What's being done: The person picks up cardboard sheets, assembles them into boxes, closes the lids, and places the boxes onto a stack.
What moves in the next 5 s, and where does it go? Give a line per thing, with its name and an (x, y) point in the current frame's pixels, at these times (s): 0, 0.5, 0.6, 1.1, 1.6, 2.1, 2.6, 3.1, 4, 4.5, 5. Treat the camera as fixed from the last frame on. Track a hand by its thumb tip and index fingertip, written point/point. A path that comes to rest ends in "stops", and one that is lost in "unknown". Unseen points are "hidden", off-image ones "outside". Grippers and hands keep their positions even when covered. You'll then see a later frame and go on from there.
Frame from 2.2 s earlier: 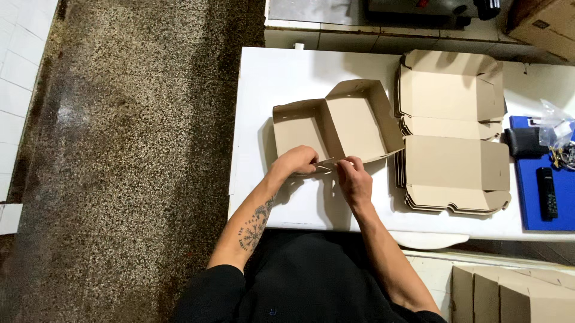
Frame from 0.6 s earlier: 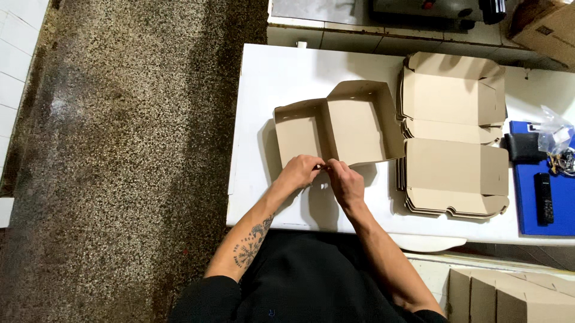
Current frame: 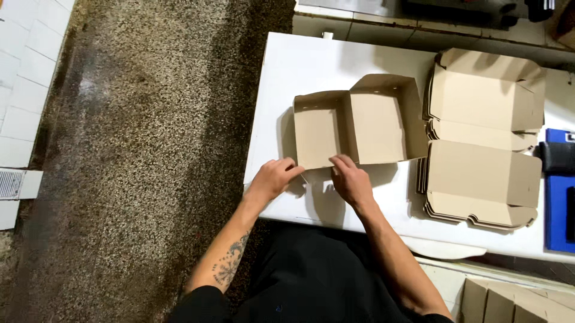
brown cardboard clamshell box: (356, 126) (358, 126) (359, 126) (361, 127) (364, 126) (349, 135) (355, 133) (362, 154) (350, 171) (357, 169) (358, 167)
left hand: (295, 175)/(299, 173) (302, 167)/(300, 169) (300, 166)/(298, 169) (308, 166)/(306, 167) (292, 163)/(295, 158) (304, 119)/(290, 109) (313, 114)/(311, 99) (306, 146)/(322, 114) (328, 162)/(312, 151) (328, 157)/(313, 158) (320, 150)/(310, 153)
right hand: (334, 169)/(331, 160) (327, 168)/(325, 167) (327, 168)/(326, 167) (327, 169)/(325, 167) (329, 173)/(333, 172) (395, 156)/(409, 147) (398, 118)/(398, 115) (409, 163)/(412, 132) (404, 182)/(397, 180) (404, 177)/(395, 180) (417, 169)/(404, 172)

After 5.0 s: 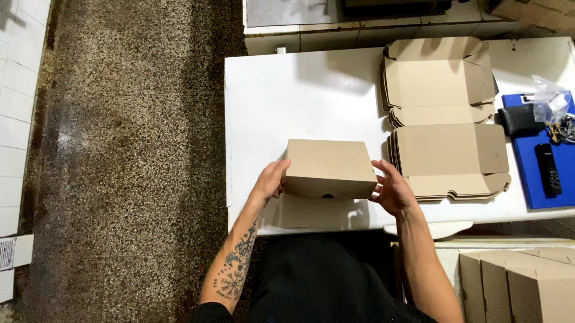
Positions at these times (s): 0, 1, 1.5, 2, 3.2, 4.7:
brown cardboard clamshell box: (330, 168) (335, 169) (333, 169) (338, 165) outside outside
left hand: (289, 159)/(283, 164) (301, 165)/(287, 165) (298, 173)/(290, 171) (308, 186)/(295, 168) outside outside
right hand: (381, 159)/(373, 164) (375, 172)/(379, 163) (366, 182)/(374, 173) (369, 186)/(375, 175) outside outside

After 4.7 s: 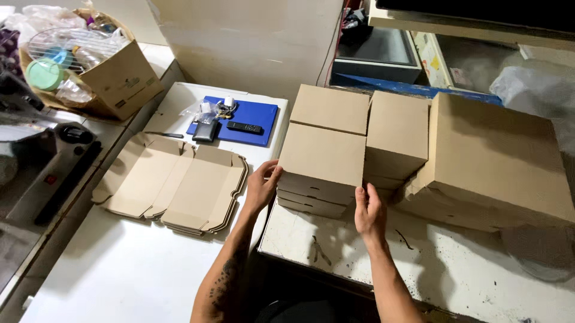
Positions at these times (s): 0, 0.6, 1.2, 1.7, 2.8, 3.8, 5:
brown cardboard clamshell box: (322, 159) (304, 161) stops
brown cardboard box blank: (172, 182) (172, 182) (172, 182) (172, 182) (169, 177) outside outside
left hand: (281, 165)/(278, 161) (230, 233)/(234, 231) (168, 309)/(175, 307) (167, 320)/(169, 317) (176, 308)/(173, 309) outside (161, 314)/(162, 309)
right hand: (362, 190)/(359, 190) (338, 261)/(338, 266) (241, 267)/(243, 264) (189, 247)/(196, 242) (180, 217)/(178, 216) (181, 312)/outside (167, 296)/(170, 294)

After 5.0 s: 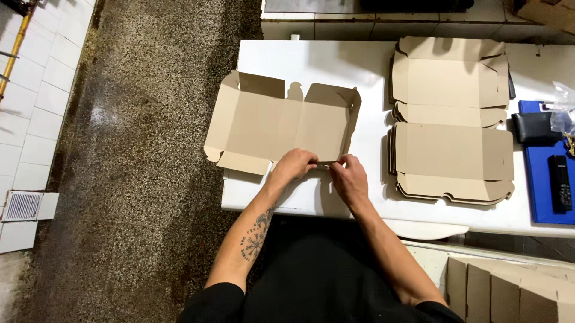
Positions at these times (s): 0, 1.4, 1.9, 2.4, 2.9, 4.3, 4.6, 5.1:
brown cardboard box blank: (283, 126) (291, 148) (290, 144) (290, 143) (289, 142) (310, 113) (297, 115) (302, 114)
left hand: (316, 166)/(318, 163) (344, 127)/(330, 139) (354, 125)/(333, 138) (357, 128)/(334, 138) (357, 131)/(334, 139) (294, 161)/(297, 156) (270, 161)/(274, 146) (320, 147)/(324, 145)
right hand: (331, 167)/(334, 170) (378, 153)/(369, 150) (366, 148)/(357, 149) (369, 154)/(362, 150) (361, 151)/(359, 153) (357, 165)/(358, 157) (357, 161)/(356, 136) (362, 160)/(358, 153)

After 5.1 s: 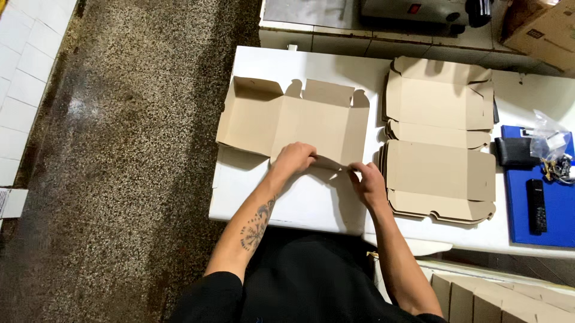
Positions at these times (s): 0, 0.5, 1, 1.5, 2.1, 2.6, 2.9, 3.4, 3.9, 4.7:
brown cardboard box blank: (295, 124) (294, 123) (286, 121) (284, 122) (285, 125) (295, 124) (298, 122) (299, 122) (297, 122) (286, 133)
left hand: (312, 159)/(316, 157) (315, 164)/(320, 160) (316, 165)/(321, 162) (285, 168)/(290, 161) (277, 163)/(281, 163) (298, 162)/(296, 166) (299, 161)/(301, 166) (296, 160)/(299, 161) (309, 176)/(318, 164) (286, 166)/(286, 158)
right hand: (353, 174)/(350, 167) (343, 168)/(343, 165) (331, 164)/(329, 164) (323, 170)/(323, 158) (312, 164)/(308, 161) (308, 163)/(306, 162) (311, 164)/(307, 160) (313, 167)/(308, 162) (324, 170)/(324, 167) (321, 179)/(308, 165)

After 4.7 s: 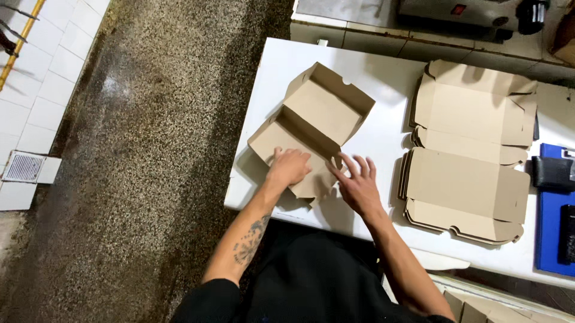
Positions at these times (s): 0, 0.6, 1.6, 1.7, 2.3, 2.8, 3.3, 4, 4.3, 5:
brown cardboard box blank: (311, 131) (312, 128) (340, 129) (342, 129) (344, 130) (344, 128) (343, 126) (343, 122) (344, 124) (347, 126)
left hand: (307, 165)/(308, 156) (308, 206)/(302, 192) (289, 182)/(297, 174) (288, 182)/(296, 173) (294, 176)/(296, 171) (299, 171)/(297, 165) (297, 163)/(293, 165) stops
right hand: (342, 181)/(330, 166) (326, 180)/(324, 172) (311, 162)/(326, 157) (312, 163)/(328, 159) (331, 162)/(334, 159) (339, 171)/(340, 172) (345, 180)/(343, 181) (338, 162)/(340, 156) (335, 166)/(335, 163) (338, 177)/(332, 164)

